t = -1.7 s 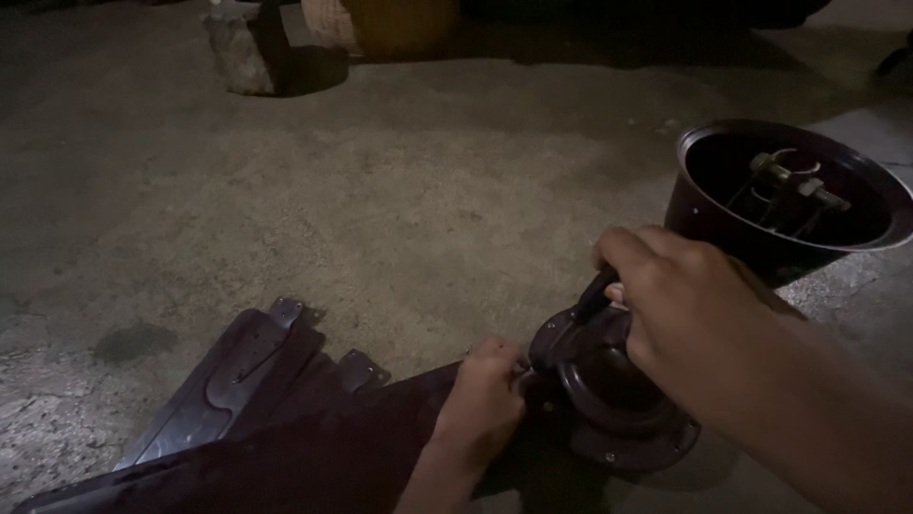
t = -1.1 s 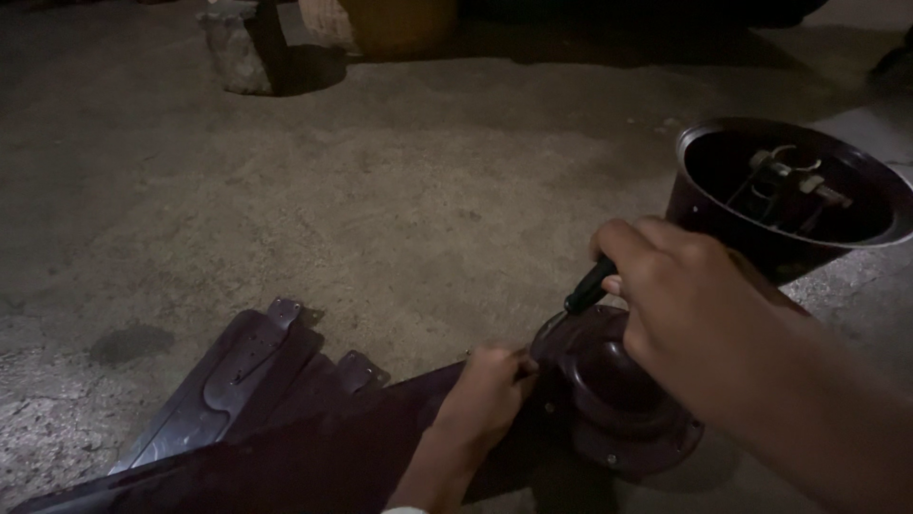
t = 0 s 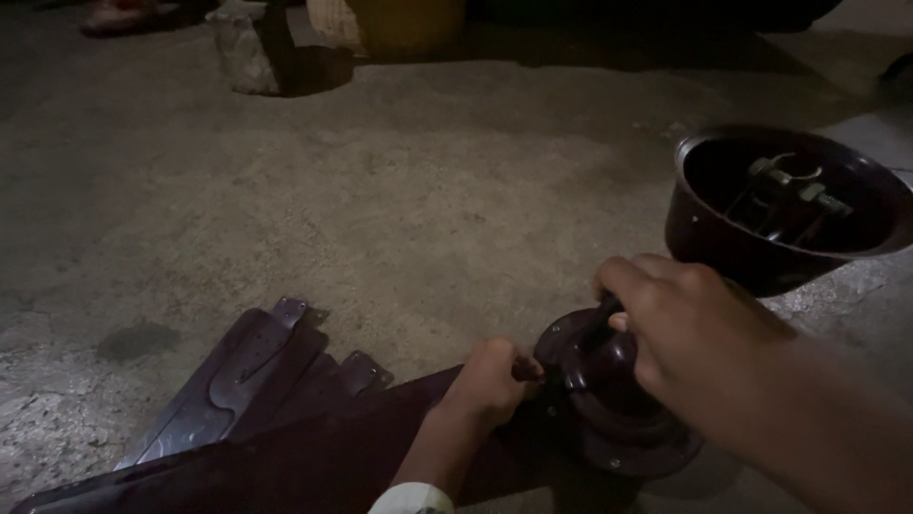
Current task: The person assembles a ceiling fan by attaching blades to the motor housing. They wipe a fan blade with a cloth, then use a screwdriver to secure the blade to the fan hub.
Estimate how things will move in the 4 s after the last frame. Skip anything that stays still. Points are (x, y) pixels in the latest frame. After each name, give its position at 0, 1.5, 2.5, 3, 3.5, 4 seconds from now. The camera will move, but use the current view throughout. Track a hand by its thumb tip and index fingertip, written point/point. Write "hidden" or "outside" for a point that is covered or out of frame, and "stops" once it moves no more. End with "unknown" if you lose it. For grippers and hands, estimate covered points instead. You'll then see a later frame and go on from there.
dark-handled screwdriver: (592, 328) (577, 330) (569, 329) (563, 341) (567, 336) (565, 344)
long maroon fan blade: (300, 465) (299, 471) (290, 475) (281, 474) stops
left hand: (535, 390)/(533, 380) (537, 392)/(537, 387) (534, 392)/(535, 381) (550, 385)/(541, 368) (568, 362)/(551, 357) (553, 377)/(574, 349)
right hand: (624, 333)/(608, 313) (627, 337)/(590, 305) (590, 310)/(600, 311) (572, 308)/(609, 311) (590, 330)/(601, 311) (557, 318)/(597, 320)

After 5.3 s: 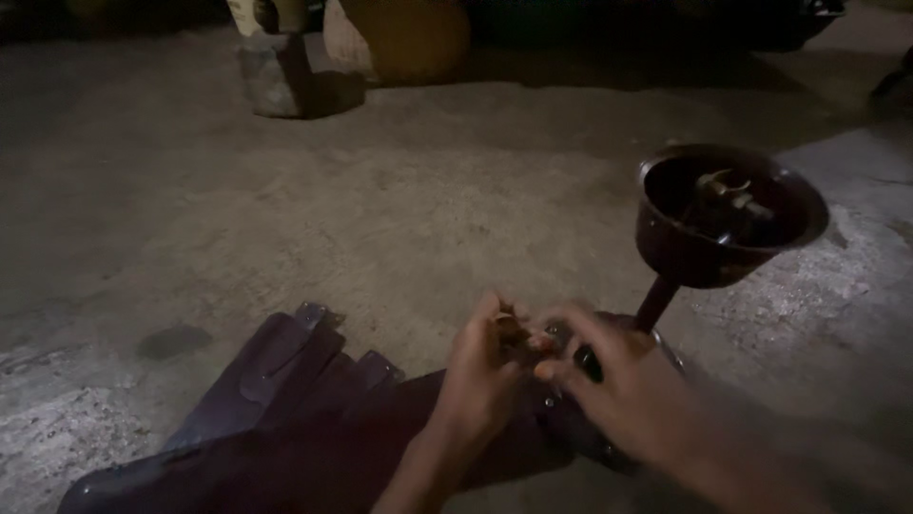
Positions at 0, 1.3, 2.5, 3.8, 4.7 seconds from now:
dark-handled screwdriver: (586, 363) (572, 367) (647, 406) (586, 309) (561, 313)
long maroon fan blade: (325, 460) (309, 463) (342, 474) (334, 479) (349, 463)
left hand: (538, 352)/(529, 324) (383, 390)/(388, 383) (383, 378)/(383, 376) (387, 375)/(390, 372) (534, 384)/(532, 374)
right hand: (533, 366)/(533, 327) (553, 368)/(559, 366) (564, 380)/(564, 380) (572, 320)/(569, 314) (562, 301)/(562, 279)

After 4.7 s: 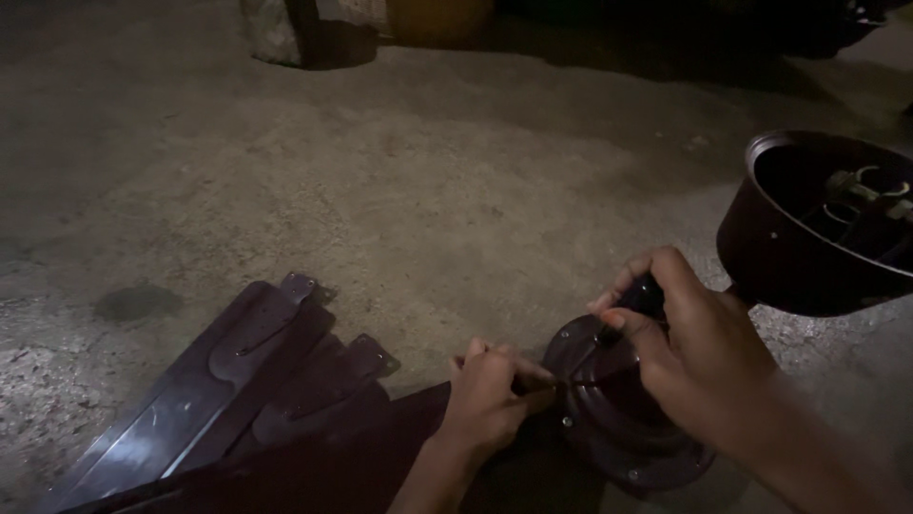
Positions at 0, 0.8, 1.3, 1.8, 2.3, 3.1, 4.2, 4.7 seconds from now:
dark-handled screwdriver: (613, 328) (618, 336) (616, 338) (607, 325) (591, 330) (595, 330) (591, 334) (590, 326)
left hand: (554, 402)/(551, 389) (549, 403)/(547, 397) (553, 401)/(552, 400) (548, 395)/(553, 387) (549, 399)/(549, 387) (552, 397)/(550, 389) (565, 402)/(558, 370) (558, 370)/(576, 356)
right hand: (615, 313)/(619, 286) (623, 322)/(630, 302) (616, 332)/(619, 313) (589, 329)/(604, 314) (576, 313)/(590, 298) (583, 313)/(607, 294) (587, 318)/(604, 301) (597, 317)/(594, 308)

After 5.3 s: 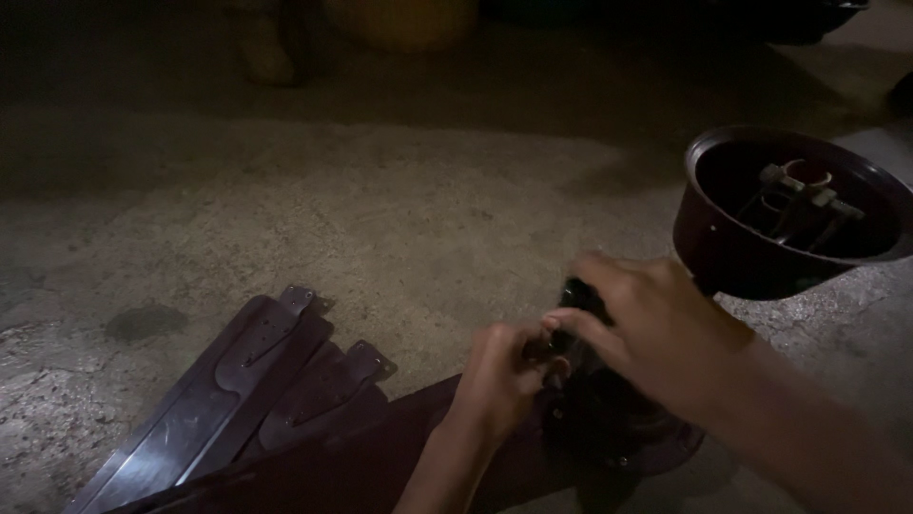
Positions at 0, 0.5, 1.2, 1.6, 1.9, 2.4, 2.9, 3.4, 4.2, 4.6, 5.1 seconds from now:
left hand: (557, 356)/(564, 351) (560, 361)/(571, 356) (561, 358)/(579, 340) (560, 359)/(585, 351) (567, 347)/(577, 332) (560, 365)/(573, 357) (576, 361)/(582, 354) (566, 361)/(572, 359) (559, 373)/(568, 353) (579, 358)/(596, 334) (577, 349)/(577, 337)
right hand: (548, 326)/(575, 301) (552, 311)/(576, 297) (561, 317)/(574, 318) (552, 295)/(592, 294) (551, 324)/(536, 312) (566, 312)/(603, 291) (568, 302)/(594, 300) (590, 315)/(574, 314) (587, 311)/(605, 312) (579, 306)/(594, 308) (559, 317)/(571, 284)

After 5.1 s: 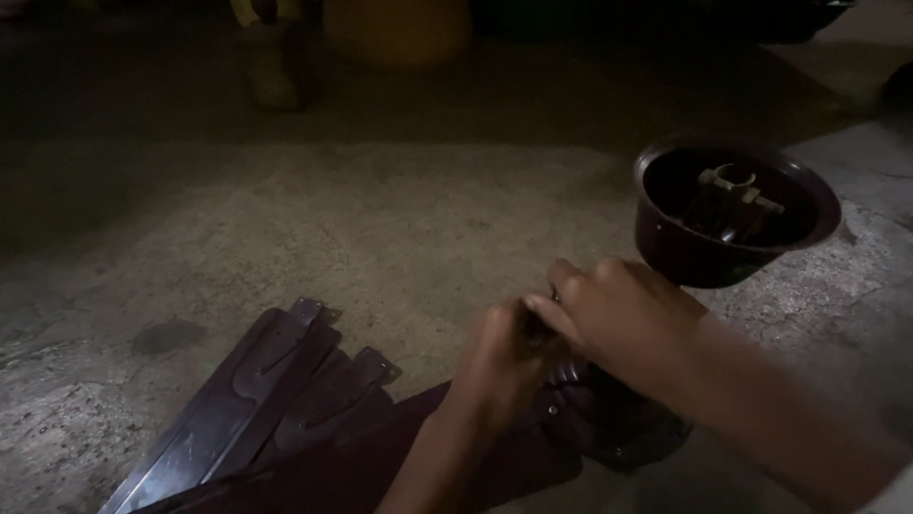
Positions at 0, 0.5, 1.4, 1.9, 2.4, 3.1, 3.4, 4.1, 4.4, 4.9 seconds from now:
long maroon fan blade: (337, 478) (337, 478) (337, 478) (337, 478) (321, 483) (305, 505) (303, 507) stops
left hand: (563, 345)/(563, 334) (559, 337)/(570, 307) (544, 326)/(543, 308) (553, 329)/(571, 311) (529, 435)/(508, 338) (508, 442)/(496, 342) (515, 469)/(499, 359) (518, 462)/(491, 352) (510, 453)/(492, 344) (511, 456)/(489, 341)
right hand: (545, 315)/(556, 284) (582, 323)/(562, 294) (554, 316)/(592, 296) (554, 308)/(576, 297) (553, 291)/(585, 315) (569, 311)/(576, 285) (564, 316)/(564, 299) (573, 304)/(565, 277) (537, 317)/(544, 291) (533, 284)/(550, 266)

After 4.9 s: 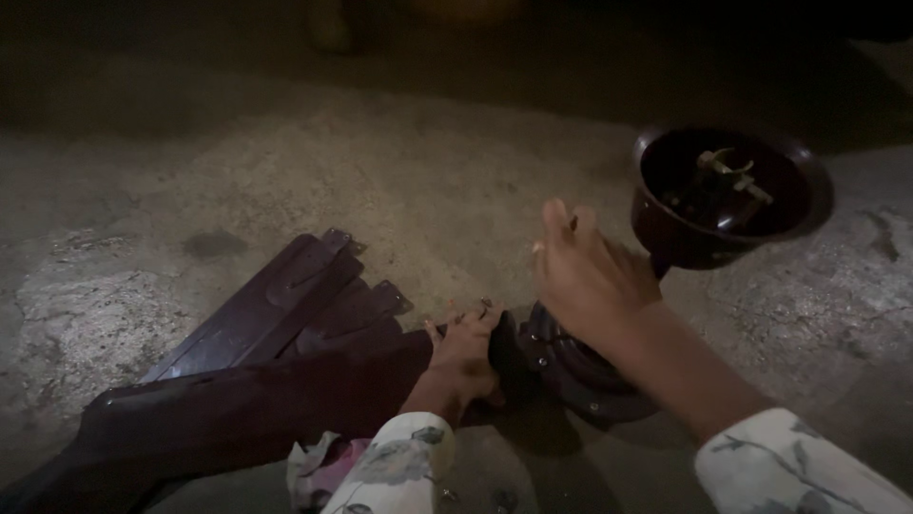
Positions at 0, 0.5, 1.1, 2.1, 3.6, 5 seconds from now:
right hand: (542, 247)/(563, 234) (552, 253)/(583, 282) (568, 249)/(586, 249) (565, 244)/(589, 279) (565, 243)/(586, 249) (570, 268)/(602, 266)

